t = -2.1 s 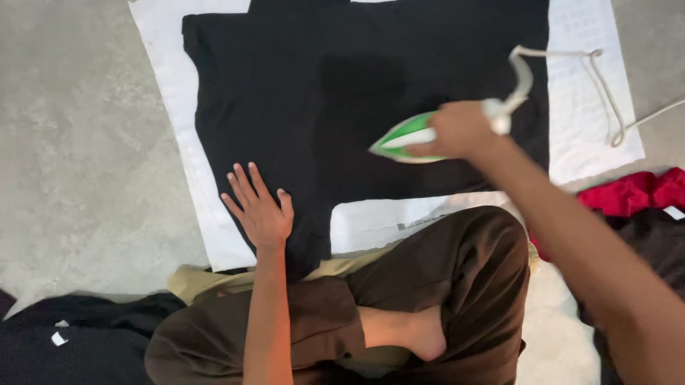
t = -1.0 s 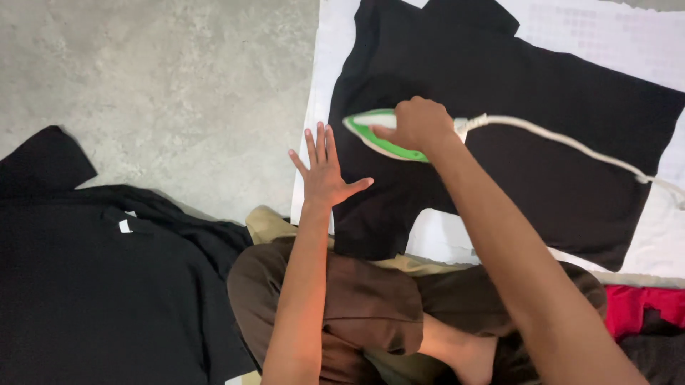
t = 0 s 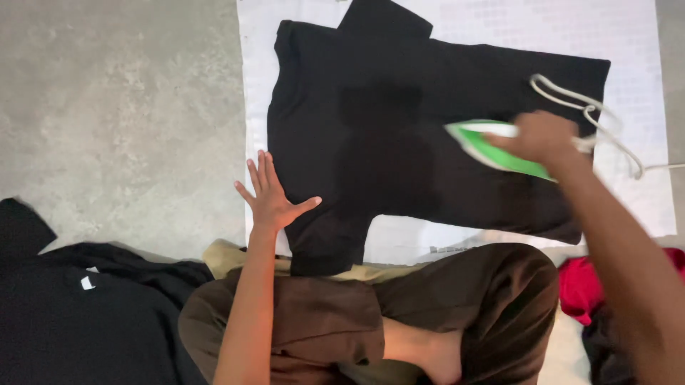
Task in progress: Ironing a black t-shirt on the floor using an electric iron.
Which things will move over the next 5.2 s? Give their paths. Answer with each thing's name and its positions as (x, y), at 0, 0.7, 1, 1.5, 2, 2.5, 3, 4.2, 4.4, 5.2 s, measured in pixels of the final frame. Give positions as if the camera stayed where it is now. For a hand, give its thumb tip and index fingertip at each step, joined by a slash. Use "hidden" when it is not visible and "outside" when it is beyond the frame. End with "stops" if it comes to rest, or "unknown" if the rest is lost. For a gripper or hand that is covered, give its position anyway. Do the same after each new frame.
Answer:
green and white electric iron: (508, 149) (421, 164) (554, 182) (444, 186) (526, 198) (499, 127) (425, 122) (460, 144) (386, 124) (442, 128)
left hand: (321, 203)/(266, 155) (304, 173)/(295, 145) (306, 170)/(295, 145) (317, 172)/(305, 143) (312, 170)/(300, 143) (310, 171)/(300, 143) (313, 171)/(298, 145) (311, 180)/(296, 152) (310, 178)/(295, 151) (302, 178)/(287, 149)
right hand: (483, 138)/(528, 151) (385, 168)/(414, 169) (542, 181)/(567, 187) (407, 196)/(435, 196) (502, 208)/(530, 210) (475, 118)/(513, 123) (390, 125)/(422, 123) (427, 147)/(458, 146) (347, 124)/(374, 120) (410, 135)/(440, 130)

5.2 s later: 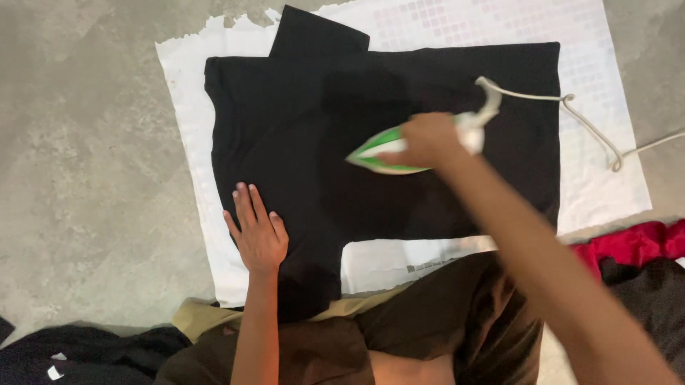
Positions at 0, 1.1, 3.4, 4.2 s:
green and white electric iron: (415, 147) (399, 169) (547, 129) (580, 121)
black t-shirt: (375, 148) (375, 148) hidden (383, 122)
right hand: (381, 159)/(415, 147) (362, 181)/(398, 167) (593, 113)/(565, 153) (619, 108)/(589, 151)

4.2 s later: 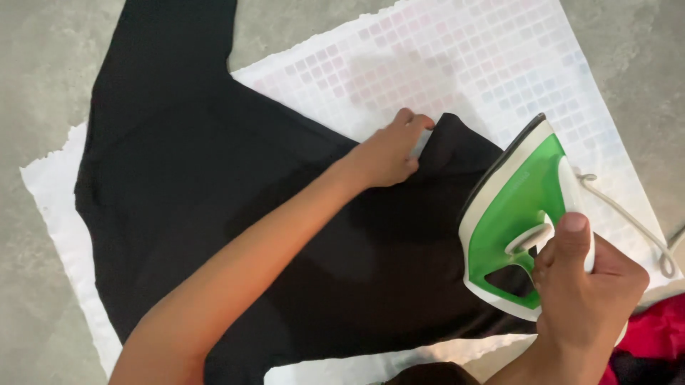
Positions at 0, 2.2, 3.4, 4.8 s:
green and white electric iron: (527, 222) (569, 217) (391, 255) (503, 147)
black t-shirt: (289, 219) (304, 206) (346, 194) (346, 194)
left hand: (413, 160)/(434, 124) (478, 8)/outside (211, 302)/(206, 292) (207, 269)/(159, 242)
right hand: (581, 207)/(545, 270) (648, 213)/(611, 247) (379, 250)/(420, 250) (473, 102)/(529, 130)

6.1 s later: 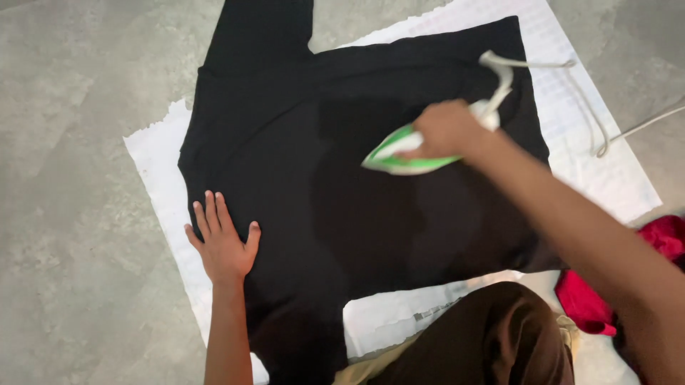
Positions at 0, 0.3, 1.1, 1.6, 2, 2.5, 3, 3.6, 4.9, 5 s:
green and white electric iron: (428, 143) (435, 168) (326, 176) (323, 210) (455, 208) (370, 246) (401, 254) (440, 224) (334, 183) (309, 178)
left hand: (257, 226)/(221, 196) (256, 225)/(218, 196) (230, 232)/(212, 203) (222, 235)/(213, 213) (219, 233)/(214, 208) (223, 230)/(219, 205) (223, 231)/(224, 203) (228, 229)/(229, 203) (236, 240)/(214, 205) (232, 241)/(216, 206)
right hand: (403, 155)/(428, 141) (410, 185)/(440, 168) (290, 171)/(333, 163) (306, 233)/(333, 204) (441, 230)/(469, 210) (344, 278)/(373, 252) (374, 285)/(405, 264) (408, 235)/(442, 226) (298, 190)/(332, 173) (268, 179)/(307, 162)

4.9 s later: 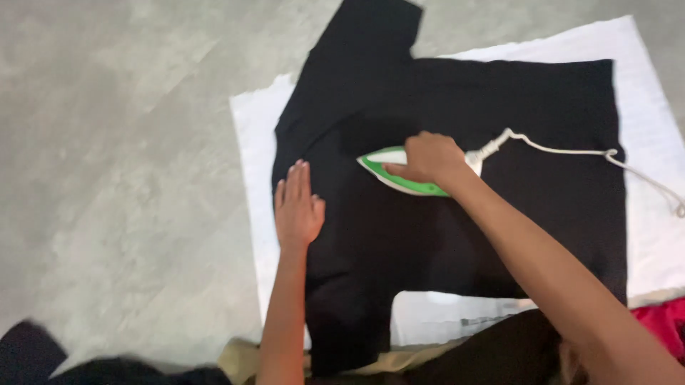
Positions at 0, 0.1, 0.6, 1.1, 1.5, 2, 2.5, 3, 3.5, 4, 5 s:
green and white electric iron: (418, 170) (396, 160) (431, 128) (559, 160) (420, 145) (383, 121) (540, 136) (454, 198) (474, 230) (553, 224) (387, 225)
left hand: (316, 201)/(305, 165) (312, 201)/(309, 165) (318, 199)/(317, 166) (319, 196)/(320, 167) (313, 198)/(305, 166) (314, 199)/(303, 167) (315, 196)/(307, 165) (314, 194)/(307, 162) (309, 193)/(305, 160) (344, 264)/(313, 213) (338, 280)/(284, 220)
right hand: (386, 168)/(416, 161) (361, 152)/(395, 146) (409, 107)/(442, 108) (538, 148)/(573, 154) (390, 134)/(423, 132) (361, 99)/(392, 102) (520, 114)/(562, 137) (424, 217)/(456, 202) (445, 245)/(476, 235) (523, 227)/(551, 225) (369, 228)/(394, 218)

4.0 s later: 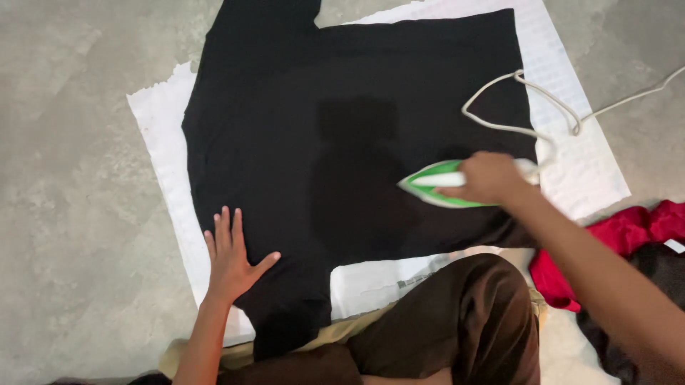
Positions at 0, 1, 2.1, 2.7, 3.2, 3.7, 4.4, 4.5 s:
green and white electric iron: (467, 183) (314, 210) (368, 214) (350, 224) (451, 219) (383, 157) (379, 162) (364, 158)
left hand: (278, 256)/(238, 211) (276, 273)/(210, 223) (287, 271)/(223, 220) (280, 283)/(217, 225) (280, 281)/(219, 221) (289, 283)/(227, 221) stops
right hand: (439, 191)/(467, 185) (295, 216)/(321, 202) (339, 237)/(367, 215) (325, 246)/(355, 222) (427, 239)/(453, 223) (366, 154)/(382, 151) (349, 170)/(373, 155) (337, 152)/(364, 142)

